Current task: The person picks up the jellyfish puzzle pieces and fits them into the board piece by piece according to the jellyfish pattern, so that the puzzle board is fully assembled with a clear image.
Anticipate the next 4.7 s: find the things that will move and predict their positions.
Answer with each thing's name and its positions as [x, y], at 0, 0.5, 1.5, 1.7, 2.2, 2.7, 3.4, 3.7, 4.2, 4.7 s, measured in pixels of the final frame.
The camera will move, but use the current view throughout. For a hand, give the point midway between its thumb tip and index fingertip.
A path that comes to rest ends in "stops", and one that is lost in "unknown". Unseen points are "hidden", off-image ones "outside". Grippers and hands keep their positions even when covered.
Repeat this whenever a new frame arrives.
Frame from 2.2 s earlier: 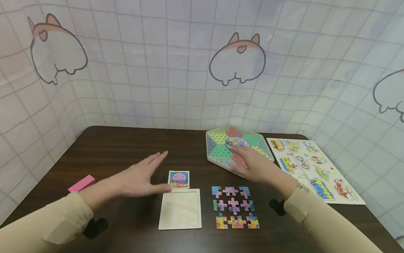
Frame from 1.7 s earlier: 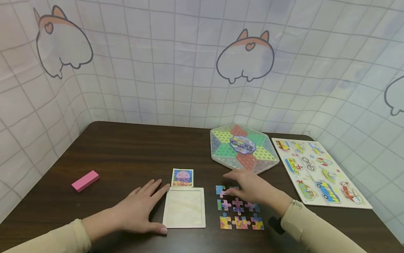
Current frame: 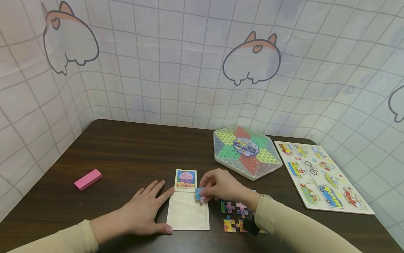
blue jigsaw corner piece with pink tab: [199, 195] [179, 199] stops
pink jigsaw piece with jellyfish eyes: [238, 193] [238, 193] [238, 193] [238, 193] [238, 193] [238, 193] [236, 192] [235, 192] [227, 186] [203, 193]
right hand: [200, 189] [183, 193] [185, 198] [185, 198] [189, 194] [227, 181] [235, 189] [235, 189] [227, 183] [205, 188]

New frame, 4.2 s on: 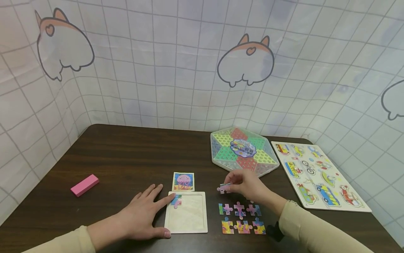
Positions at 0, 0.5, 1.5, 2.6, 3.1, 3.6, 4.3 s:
pink jigsaw piece with jellyfish eyes: [224, 188] [201, 196] [184, 200] stops
right hand: [224, 185] [203, 190] [188, 195] [191, 196] [195, 202] [203, 192] [248, 185]

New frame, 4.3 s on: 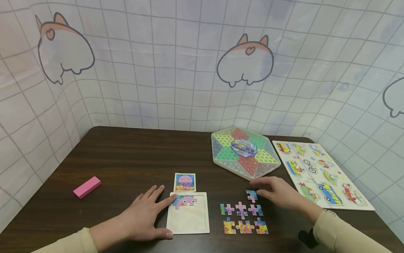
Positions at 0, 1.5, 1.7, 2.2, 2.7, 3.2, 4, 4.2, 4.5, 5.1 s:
blue and pink jigsaw corner piece: [252, 195] [231, 186] [218, 189] [200, 200] stops
right hand: [249, 185] [230, 181] [218, 184] [201, 194] [200, 196] [200, 196] [201, 196] [201, 196] [201, 196] [222, 190]

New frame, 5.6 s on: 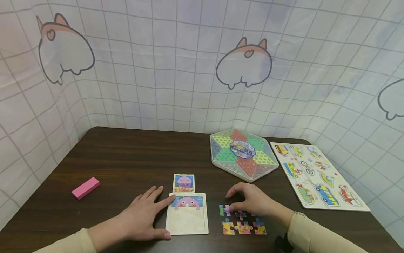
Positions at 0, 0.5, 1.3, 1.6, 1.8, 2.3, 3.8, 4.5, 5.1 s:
green and pink jigsaw edge piece: [225, 210] [225, 209] [214, 200] [202, 206] [194, 209] [176, 211] stops
right hand: [225, 199] [224, 206] [213, 196] [203, 198] [195, 202] [179, 207] [182, 207] [183, 213] [183, 217]

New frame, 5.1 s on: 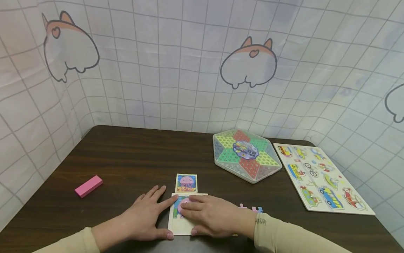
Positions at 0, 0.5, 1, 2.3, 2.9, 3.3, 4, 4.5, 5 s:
pink jigsaw piece with tentacles: [242, 207] [242, 207] [242, 207] [236, 204] [215, 200] [194, 212] [189, 213] stops
right hand: [185, 217] [190, 212] [230, 198] [231, 199] [212, 195] [196, 204] [192, 207] stops

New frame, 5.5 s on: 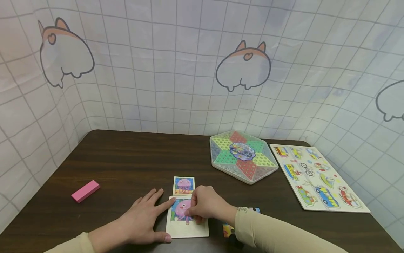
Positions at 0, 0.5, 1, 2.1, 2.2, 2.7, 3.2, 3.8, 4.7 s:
pink and blue jigsaw edge piece: [255, 210] [255, 210] [255, 210] [254, 208] [251, 207] [231, 205] [206, 211] [198, 214] [198, 214]
right hand: [190, 211] [206, 196] [247, 194] [253, 205] [250, 202] [230, 198] [209, 203] [200, 208] [198, 207]

